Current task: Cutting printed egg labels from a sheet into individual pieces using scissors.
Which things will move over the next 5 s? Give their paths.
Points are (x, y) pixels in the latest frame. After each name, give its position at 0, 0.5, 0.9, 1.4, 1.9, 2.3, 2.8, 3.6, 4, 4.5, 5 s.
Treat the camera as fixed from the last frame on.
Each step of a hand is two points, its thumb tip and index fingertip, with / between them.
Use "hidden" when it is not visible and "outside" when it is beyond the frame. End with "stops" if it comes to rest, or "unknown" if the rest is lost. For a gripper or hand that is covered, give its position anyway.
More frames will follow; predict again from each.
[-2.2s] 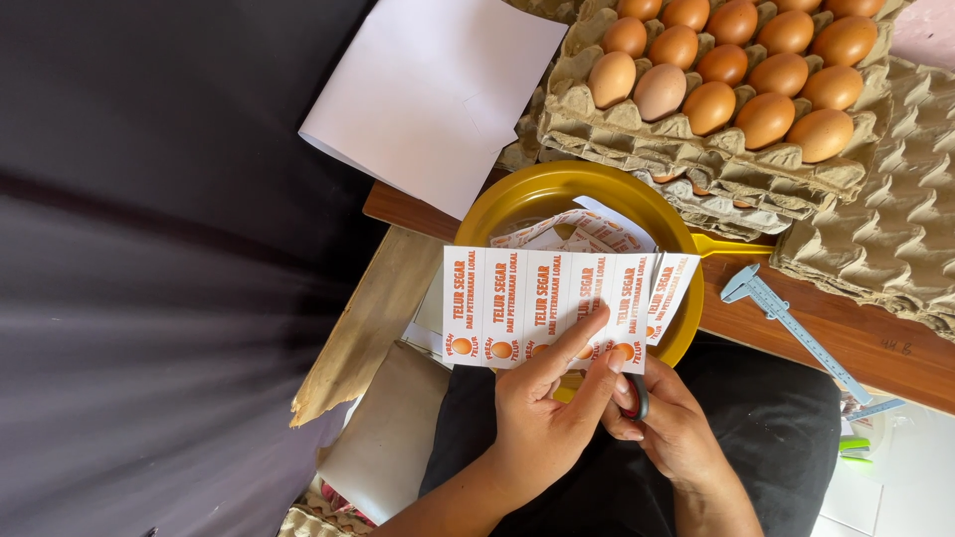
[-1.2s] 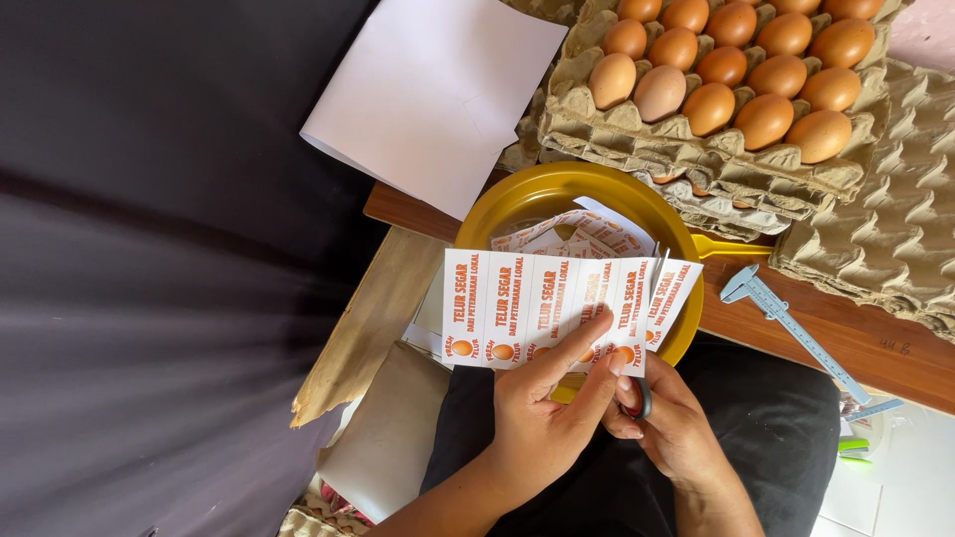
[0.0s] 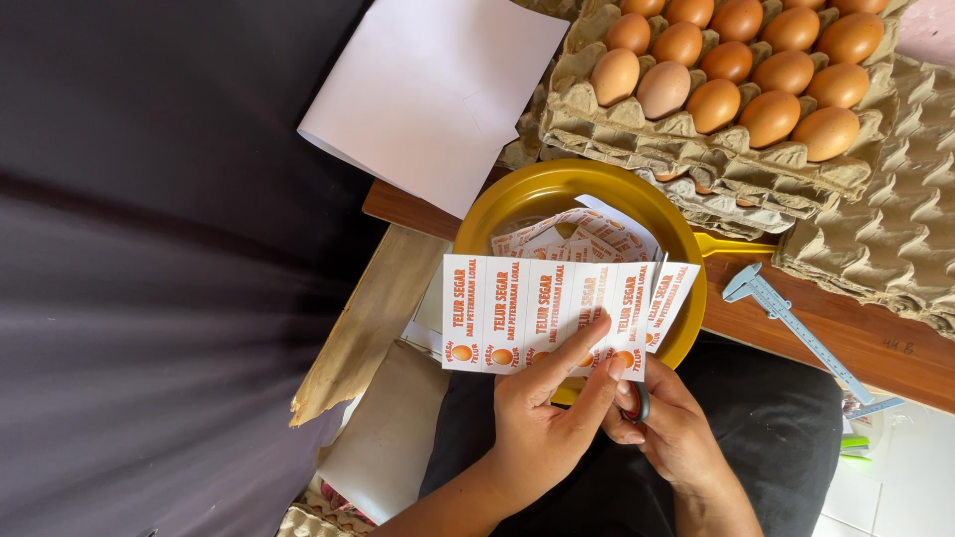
printed egg label sheet: (554, 316) (554, 317) (555, 317) (549, 318) (542, 320) (537, 320) (531, 311) (536, 273) (560, 265) (588, 261) (590, 263)
black-handled scissors: (639, 386) (639, 386) (639, 386) (637, 387) (631, 386) (627, 383) (643, 346) (653, 393) (634, 403) (634, 395) (641, 391)
left hand: (617, 366)/(603, 325) (616, 367)/(602, 323) (618, 366)/(601, 325) (615, 367)/(595, 324) (606, 367)/(589, 325) (602, 367)/(586, 325) (570, 352)/(580, 313) (570, 322)/(554, 271) (593, 314)/(580, 269) (633, 324)/(606, 265) (635, 326)/(610, 267)
right hand: (614, 384)/(608, 393) (613, 383)/(610, 394) (613, 383)/(611, 395) (613, 384)/(601, 387) (607, 385)/(599, 392) (604, 387)/(579, 385) (614, 379)/(602, 393) (622, 421)/(610, 429) (602, 434)/(593, 440) (611, 434)/(603, 443) (617, 443)/(607, 440)

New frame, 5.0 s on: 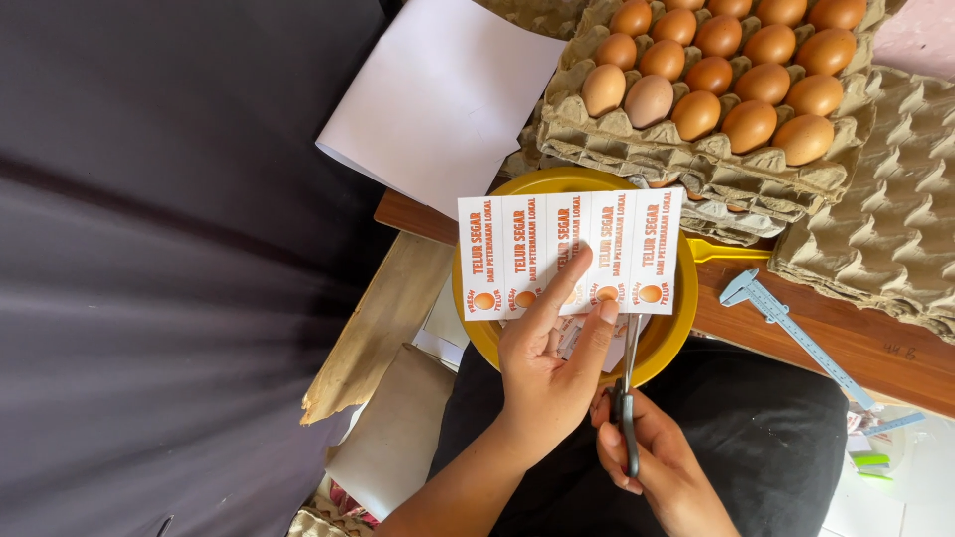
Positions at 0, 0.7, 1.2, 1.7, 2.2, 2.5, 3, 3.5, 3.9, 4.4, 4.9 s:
black-handled scissors: (627, 382) (634, 355) (625, 352) stops
left hand: (610, 311)/(586, 256) (611, 313)/(580, 262) (605, 306)/(575, 256) (597, 305)/(567, 258) stops
right hand: (602, 430)/(595, 428) (617, 399)/(607, 408) (607, 397)/(598, 404) (602, 394)/(595, 399) (605, 395)/(605, 405) stops

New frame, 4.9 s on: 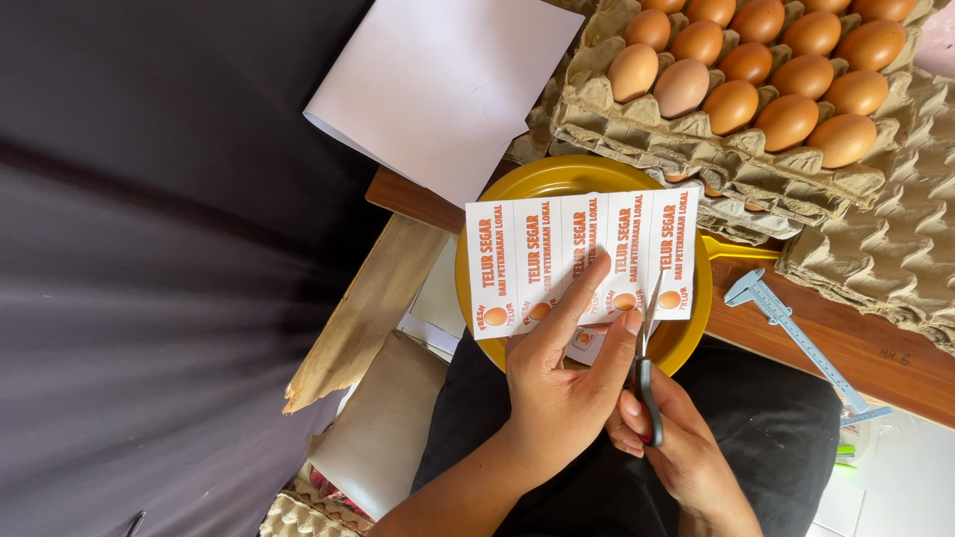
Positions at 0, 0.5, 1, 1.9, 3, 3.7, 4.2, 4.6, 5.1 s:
printed egg label sheet: (582, 263) (582, 265) (580, 267) (580, 269) (583, 276) (578, 280) (582, 284) stops
left hand: (630, 316)/(601, 261) (628, 317)/(600, 263) (630, 318)/(601, 267) (630, 321)/(601, 269) (633, 330)/(601, 277) (619, 325)/(600, 280) (623, 329)/(602, 286) stops
right hand: (621, 399)/(622, 412) (620, 399)/(621, 415) (619, 404)/(630, 420) (621, 404)/(630, 420) (623, 410)/(633, 429) (616, 403)/(611, 416) (621, 404)/(616, 414) stops

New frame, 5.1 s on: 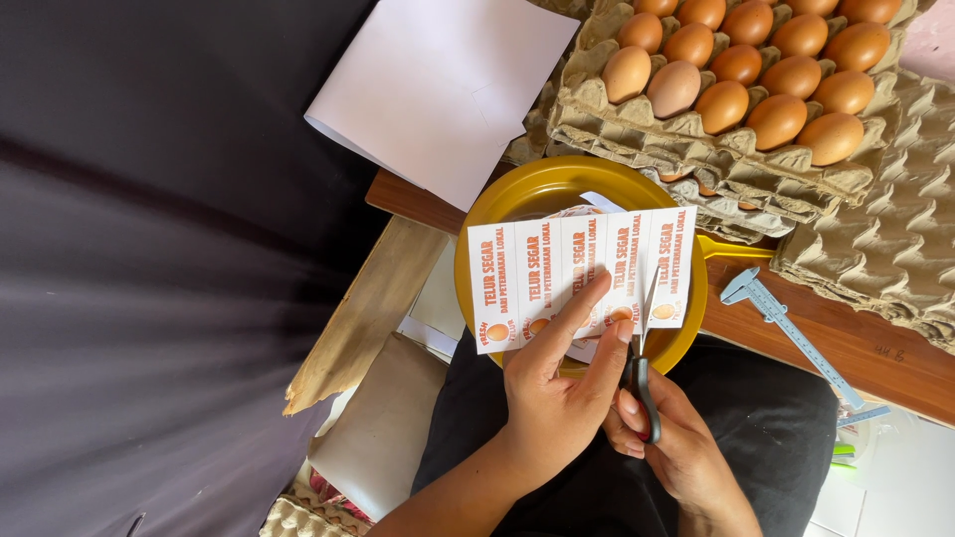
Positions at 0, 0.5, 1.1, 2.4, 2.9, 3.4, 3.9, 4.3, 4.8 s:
left hand: (622, 324)/(600, 279) (621, 326)/(601, 282) (619, 327)/(600, 283) (623, 329)/(600, 286) (622, 334)/(598, 289) (620, 336)/(596, 288) (622, 337)/(598, 289) (623, 337)/(599, 290) (603, 330)/(597, 291)

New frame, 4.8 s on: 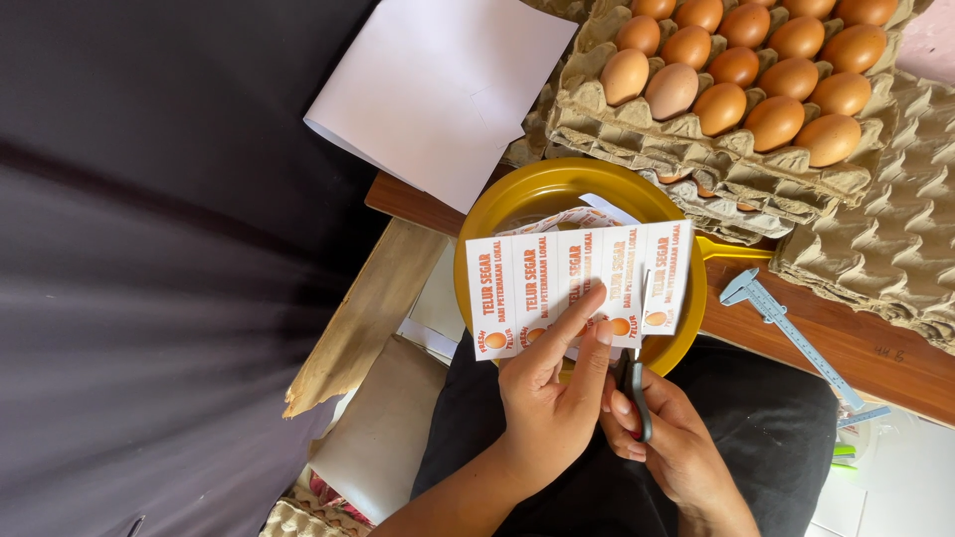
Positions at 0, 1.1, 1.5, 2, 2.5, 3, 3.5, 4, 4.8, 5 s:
left hand: (602, 332)/(596, 293) (612, 339)/(612, 305) (615, 339)/(613, 304) (618, 340)/(612, 303) (617, 343)/(611, 304) (614, 343)/(607, 307) stops
right hand: (613, 398)/(611, 413) (630, 389)/(610, 392) (628, 387)/(606, 386) (628, 386)/(614, 397) (627, 385)/(611, 392) (623, 387)/(613, 398) (621, 388)/(612, 403) (620, 386)/(608, 397) (616, 389)/(596, 385) (615, 389)/(607, 396)

